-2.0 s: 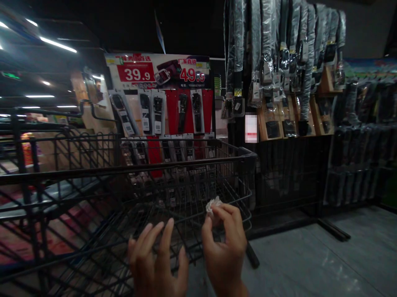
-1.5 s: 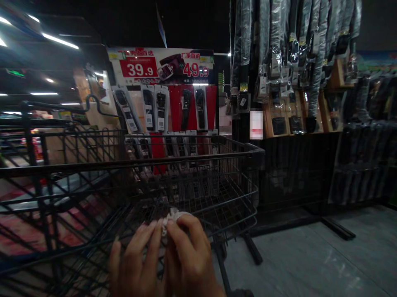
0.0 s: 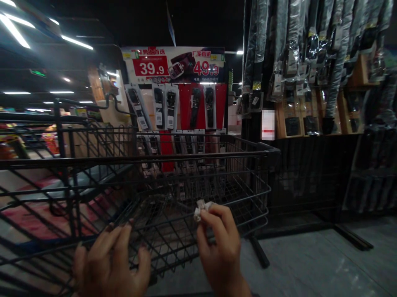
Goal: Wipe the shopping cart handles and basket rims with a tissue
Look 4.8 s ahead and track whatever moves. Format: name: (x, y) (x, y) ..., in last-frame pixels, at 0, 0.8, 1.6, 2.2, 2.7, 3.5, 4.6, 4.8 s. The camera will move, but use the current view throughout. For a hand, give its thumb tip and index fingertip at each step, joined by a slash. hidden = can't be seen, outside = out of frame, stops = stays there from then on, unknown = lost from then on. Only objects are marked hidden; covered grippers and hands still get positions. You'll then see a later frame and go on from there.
crumpled white tissue: (202, 210) (204, 200) (167, 214) (218, 188) (163, 181) (140, 176) (133, 210) (143, 222)
left hand: (144, 240)/(127, 223) (179, 244)/(173, 216) (156, 256)/(154, 230) (159, 250)/(156, 226) (158, 252)/(153, 229) (159, 257)/(158, 234) (135, 266)/(129, 245) (135, 269)/(128, 246)
right hand: (207, 223)/(197, 216) (207, 209)/(198, 202) (173, 227)/(162, 214) (221, 194)/(220, 188) (166, 197)/(155, 187) (144, 195)/(125, 189) (135, 233)/(122, 216) (141, 238)/(128, 227)

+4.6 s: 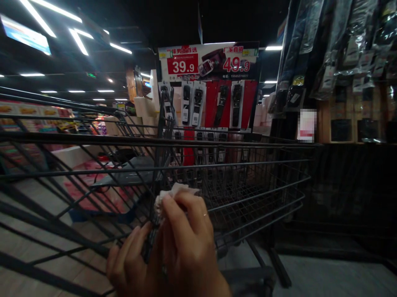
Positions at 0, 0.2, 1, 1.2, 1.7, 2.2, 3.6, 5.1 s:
crumpled white tissue: (174, 196) (179, 210) (211, 226) (202, 221) (210, 237) (192, 241) (215, 245) (204, 245)
black wire shopping cart: (180, 188) (180, 189) (185, 189) (185, 188) (186, 188) (183, 189) (180, 189) (180, 180)
left hand: (165, 250)/(163, 229) (165, 252)/(163, 230) (176, 241)/(176, 219) (176, 239)/(177, 220) (175, 234)/(176, 218) (172, 238)/(176, 218) (172, 240)/(178, 216) (192, 259)/(202, 239)
right hand: (175, 219)/(164, 200) (178, 225)/(166, 212) (217, 232)/(208, 234) (208, 235)/(198, 227) (216, 251)/(207, 255) (198, 247)/(186, 248) (222, 249)/(213, 250) (209, 255)/(199, 258)

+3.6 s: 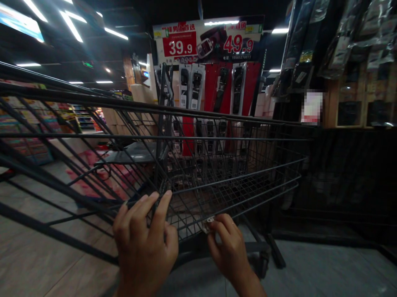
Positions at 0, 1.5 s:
crumpled white tissue: (209, 224) (199, 224)
left hand: (165, 218)/(170, 194) (187, 237)/(196, 218)
right hand: (216, 229)/(207, 229) (203, 234)/(194, 236)

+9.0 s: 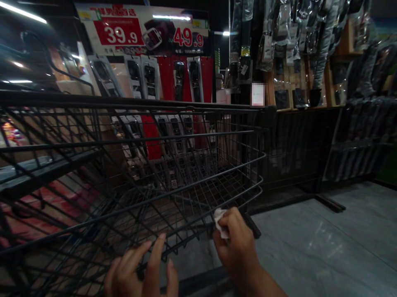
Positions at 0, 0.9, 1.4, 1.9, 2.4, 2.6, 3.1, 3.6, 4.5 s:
crumpled white tissue: (220, 221) (273, 194) (212, 250) (289, 202) (221, 247) (232, 230) (227, 234) (233, 241) (215, 246)
black wire shopping cart: hidden hidden (153, 180) (161, 177) (168, 174) (169, 173) (169, 173) (169, 171) (165, 173)
right hand: (223, 229)/(218, 232) (271, 198)/(270, 194) (229, 259)/(214, 249) (276, 199)/(280, 199) (234, 254)/(222, 246) (237, 237)/(228, 227) (235, 238)/(226, 231) (237, 244)/(229, 234) (226, 251)/(213, 243)

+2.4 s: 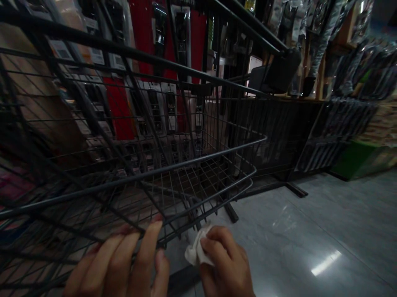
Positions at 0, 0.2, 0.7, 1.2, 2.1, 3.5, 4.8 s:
crumpled white tissue: (199, 247) (215, 227) (208, 232) (216, 240) (191, 244) (186, 227) (174, 225)
black wire shopping cart: (130, 153) (131, 152) (131, 151) (132, 149) (123, 150) (115, 149) (120, 148)
left hand: (154, 245)/(157, 222) (157, 247)/(157, 222) (158, 248)/(156, 222) (162, 248)/(156, 221) (167, 234)/(163, 217) (147, 253)/(148, 232) (147, 252)/(150, 231)
right hand: (215, 254)/(200, 246) (220, 234)/(210, 223) (218, 235)/(208, 229) (221, 243)/(211, 232) (204, 248)/(189, 240) (194, 222)/(184, 219) (184, 235)/(165, 231)

